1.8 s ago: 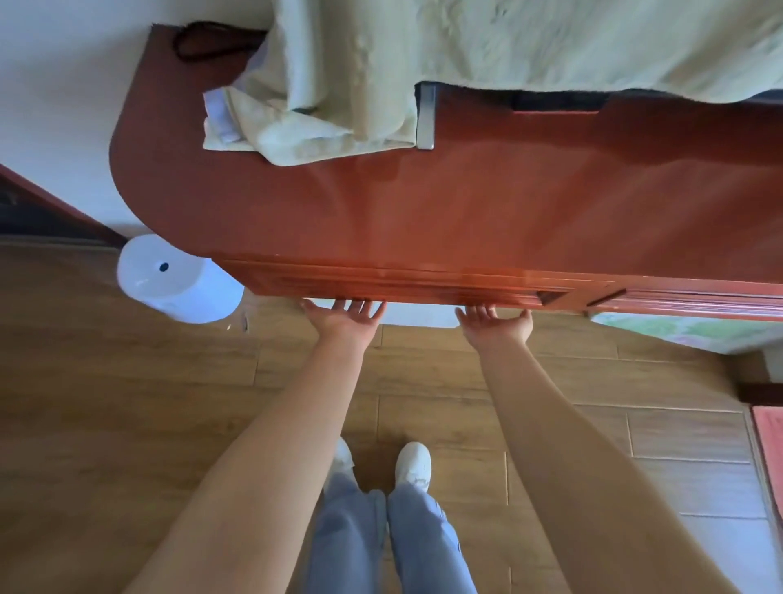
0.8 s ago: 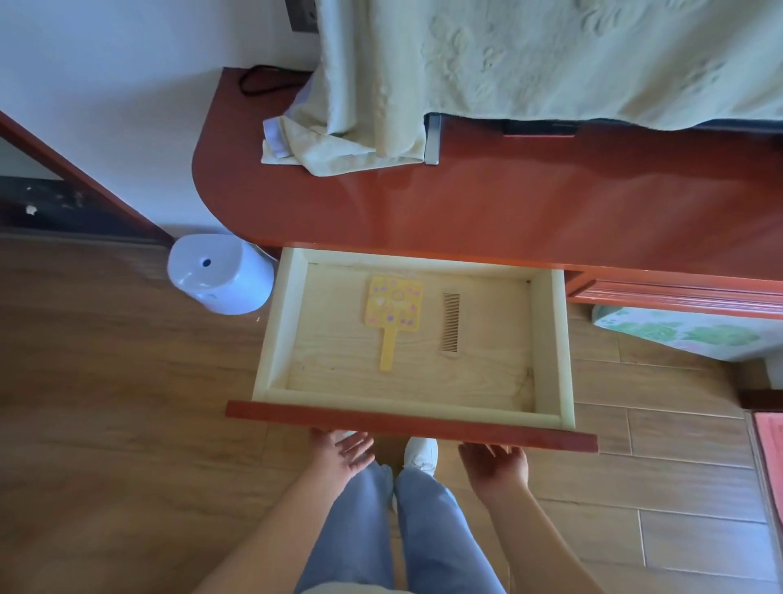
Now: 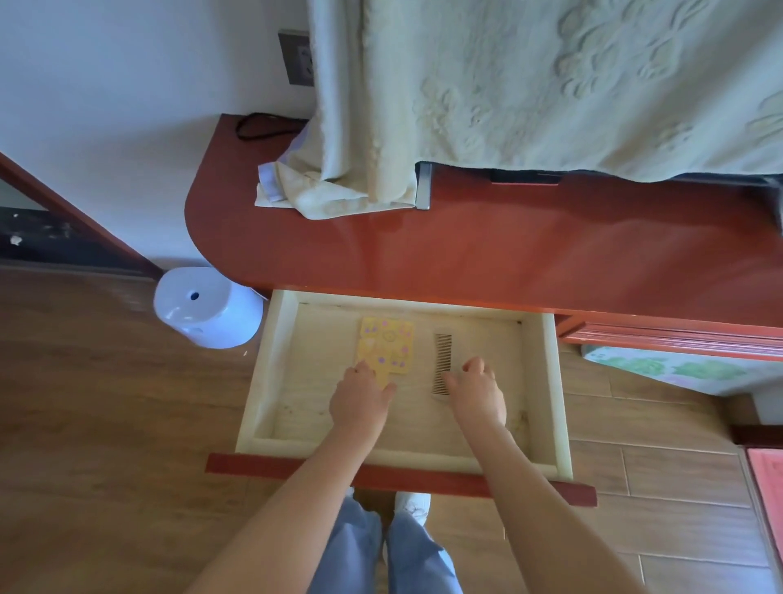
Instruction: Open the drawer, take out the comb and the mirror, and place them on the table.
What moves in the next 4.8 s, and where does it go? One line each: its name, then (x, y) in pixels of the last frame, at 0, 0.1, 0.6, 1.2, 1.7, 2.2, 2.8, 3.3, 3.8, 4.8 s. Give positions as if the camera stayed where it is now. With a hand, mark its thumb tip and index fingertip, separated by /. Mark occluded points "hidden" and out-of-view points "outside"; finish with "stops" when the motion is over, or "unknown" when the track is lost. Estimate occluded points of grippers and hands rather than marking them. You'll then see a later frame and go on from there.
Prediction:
wide wooden drawer with red front: (401, 480) (401, 480) (401, 480) (401, 480) (401, 480) (401, 480) (401, 480) (401, 480) (402, 461) (400, 318)
yellow hand mirror: (384, 355) (384, 355) (388, 357) (393, 361) (411, 361) (425, 245) (443, 247) stops
cream comb: (447, 364) (446, 363) (434, 367) (429, 368) (458, 359) (493, 251) (502, 248) stops
left hand: (392, 380)/(367, 370) (389, 385)/(362, 374) (386, 389)/(365, 377) (394, 390)/(369, 372) (401, 404)/(406, 398) (418, 273)/(421, 269) (444, 263)/(432, 259) (423, 425)/(401, 368) (393, 469)/(360, 391) (396, 309)/(371, 279)
right hand: (448, 371)/(466, 369) (438, 371)/(468, 369) (433, 376)/(449, 373) (417, 374)/(432, 373) (453, 374)/(458, 369) (500, 253)/(504, 249) (512, 257)/(521, 255) (447, 437)/(465, 395) (436, 471)/(478, 400) (449, 312)/(491, 263)

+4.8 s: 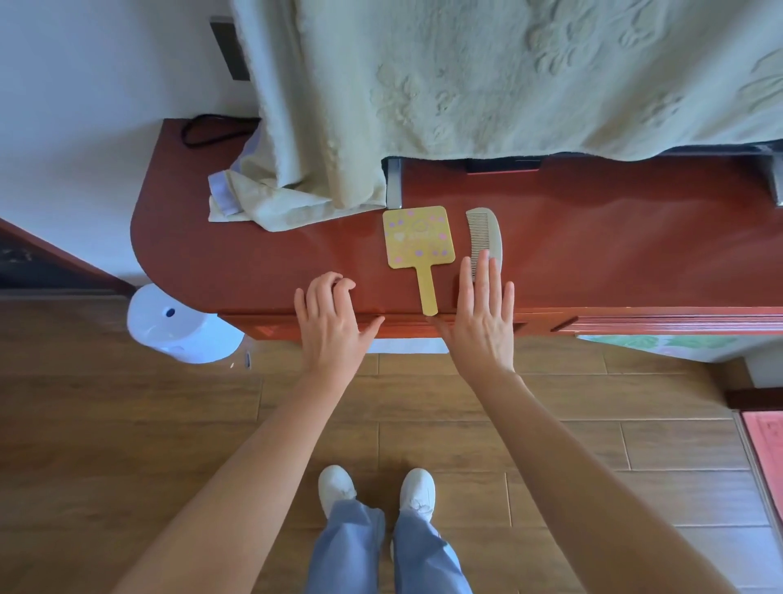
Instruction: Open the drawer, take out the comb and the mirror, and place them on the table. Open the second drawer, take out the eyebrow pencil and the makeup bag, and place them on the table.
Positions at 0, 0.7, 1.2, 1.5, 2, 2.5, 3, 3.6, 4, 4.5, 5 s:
wooden drawer with red front: (679, 325) (679, 325) (679, 325) (679, 325) (679, 325) (682, 326) (676, 333) (713, 468) (721, 488) outside outside
thin pale pink makeup stick: hidden hidden hidden hidden hidden hidden hidden (703, 414) (703, 414) (703, 414) (635, 408)
dark brown eyebrow pencil: hidden hidden hidden hidden hidden hidden hidden outside outside outside (730, 389)
left hand: (375, 320)/(345, 291) (454, 385)/(431, 329) (694, 401)/(635, 338) outside/(706, 361) (628, 335)/(610, 344) (601, 319)/(607, 323) (591, 348)/(598, 345) (612, 467)/(625, 453) (640, 499)/(661, 488) outside (628, 399)/(601, 372)
right hand: (432, 319)/(473, 263) (497, 390)/(537, 341) (719, 409)/(753, 358) outside (764, 336)/(727, 346) (758, 319)/(736, 317) outside/(740, 338) outside/(763, 444) outside/(767, 471) outside (684, 392)/(683, 384)

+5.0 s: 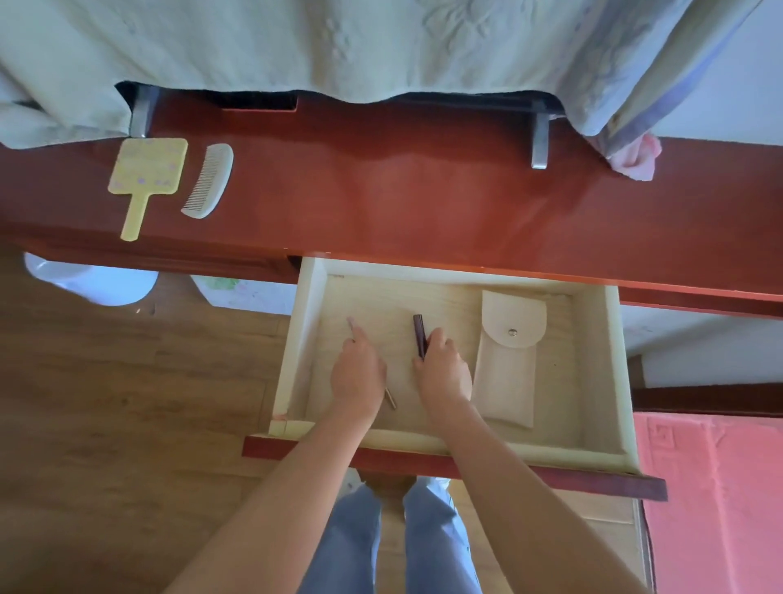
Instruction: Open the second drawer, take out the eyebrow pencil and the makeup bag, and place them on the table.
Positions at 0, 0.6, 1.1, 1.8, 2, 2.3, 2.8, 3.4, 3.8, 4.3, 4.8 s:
wooden drawer with red front: (450, 467) (450, 467) (450, 467) (450, 467) (450, 467) (450, 467) (450, 467) (450, 467) (450, 467) (457, 466) (462, 395)
thin pale pink makeup stick: (372, 364) (388, 268) (366, 206) stops
dark brown eyebrow pencil: (422, 345) (430, 284) (408, 202) stops
cream makeup pouch with snap flap: (509, 358) (509, 358) (509, 358) (509, 358) (509, 358) (509, 357) (543, 346) (510, 200) stops
left hand: (371, 355)/(356, 328) (386, 285)/(386, 270) (363, 206)/(360, 199) (491, 326)/(482, 319) (487, 359)/(474, 343) (490, 359)/(479, 343) (517, 352)/(506, 324) (488, 201)/(475, 186) (498, 243)/(482, 219) (415, 477)/(411, 434) (412, 402)/(389, 333)
right hand: (426, 354)/(434, 347) (424, 290)/(430, 282) (406, 197)/(419, 195) (523, 323)/(526, 322) (530, 368)/(543, 356) (528, 366)/(532, 360) (560, 358)/(564, 343) (535, 200)/(537, 199) (562, 253)/(567, 230) (520, 484)/(526, 446) (517, 413)/(550, 352)

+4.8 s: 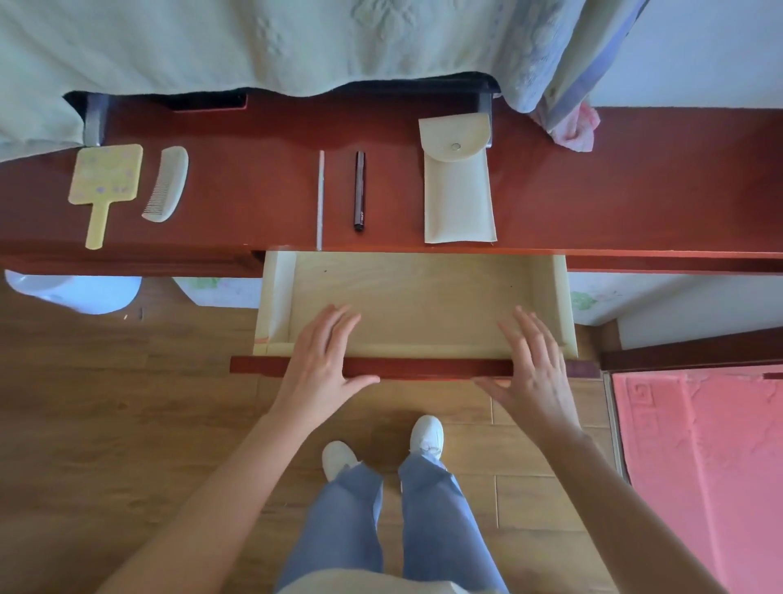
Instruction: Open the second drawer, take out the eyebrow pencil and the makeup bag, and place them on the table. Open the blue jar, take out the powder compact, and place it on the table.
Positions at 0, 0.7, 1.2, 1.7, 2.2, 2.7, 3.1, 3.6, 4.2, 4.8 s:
wooden drawer with red front: (415, 367) (417, 261) (428, 247) (496, 288) stops
left hand: (377, 379)/(352, 317) (378, 279)/(353, 231) (370, 266)/(355, 227) (452, 277)/(425, 215) outside outside outside outside outside outside
right hand: (476, 381)/(502, 322) (469, 277)/(506, 237) (479, 267)/(504, 240) (524, 298)/(552, 256) outside outside outside outside outside outside

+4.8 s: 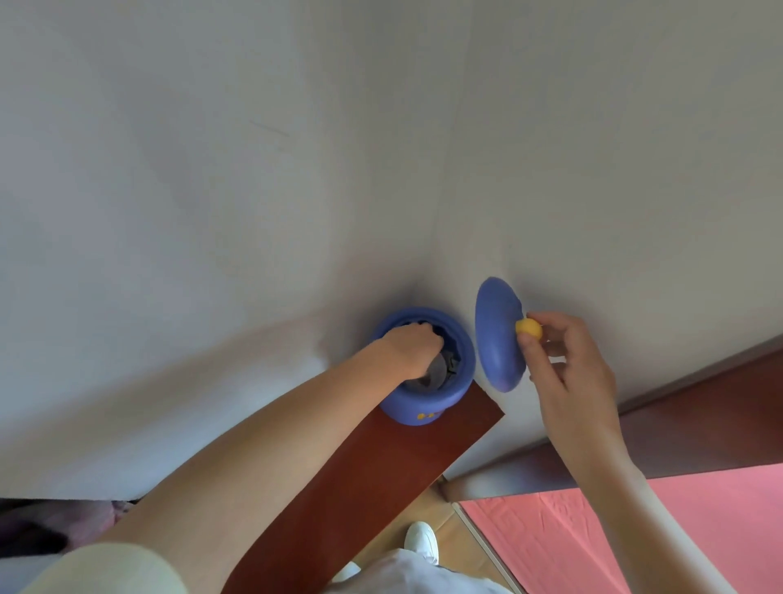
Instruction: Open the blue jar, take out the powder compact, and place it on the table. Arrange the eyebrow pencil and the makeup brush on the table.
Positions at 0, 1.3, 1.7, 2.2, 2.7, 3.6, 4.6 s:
blue jar lid with yellow knob: (503, 334) (428, 350) (418, 354) (422, 358) (422, 358) hidden hidden
round white powder compact: (428, 369) (314, 434) (322, 449) (312, 465) stops
left hand: (427, 351)/(424, 358) (306, 412)/(306, 413) (307, 430)/(312, 427) (290, 447)/(287, 441) (229, 530)/(178, 504) outside outside
right hand: (522, 329)/(523, 325) (436, 343)/(438, 332) (423, 347)/(427, 338) (361, 418)/(348, 406) (239, 519)/(259, 432) outside outside

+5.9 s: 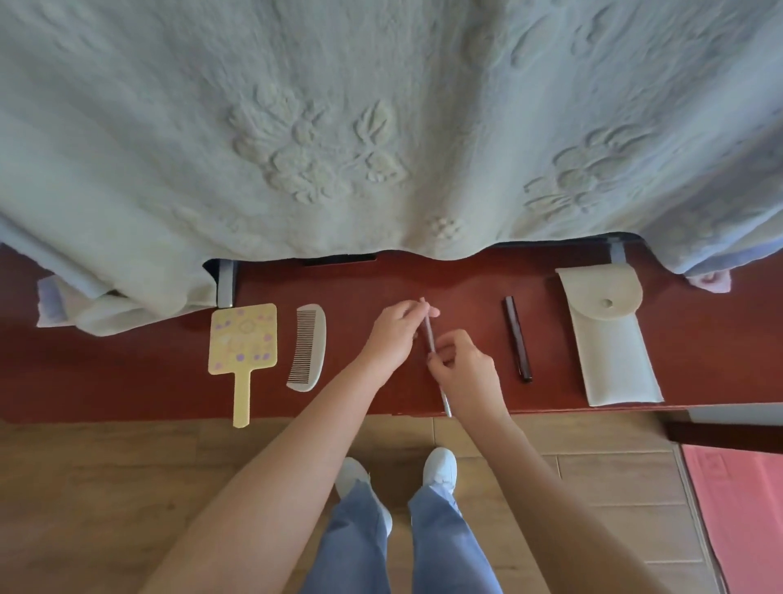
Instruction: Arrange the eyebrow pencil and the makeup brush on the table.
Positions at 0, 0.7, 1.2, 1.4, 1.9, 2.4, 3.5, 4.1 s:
thin pale pink makeup stick: (436, 358) (419, 376) (387, 355) (377, 353) (388, 343) stops
dark brown eyebrow pencil: (517, 338) (517, 338) (517, 338) (517, 338) (517, 338) (514, 335) (456, 387) (444, 353)
small pale pink cap: (425, 309) (376, 276) (353, 333) (348, 334) (352, 339) stops
dark brown pencil cap: hidden hidden hidden hidden hidden (509, 310) (394, 241) (416, 337)
left hand: (424, 301)/(438, 317) (382, 255)/(395, 278) (362, 326)/(350, 323) (359, 327)/(343, 320) (383, 309)/(371, 313) (495, 311)/(486, 317) (393, 227)/(414, 249) (422, 326)/(405, 323)
right hand: (431, 350)/(435, 343) (414, 367)/(406, 376) (384, 346)/(392, 340) (377, 343)/(389, 338) (408, 333)/(417, 331) (510, 343)/(526, 329) (450, 385)/(444, 403) (439, 348)/(451, 343)

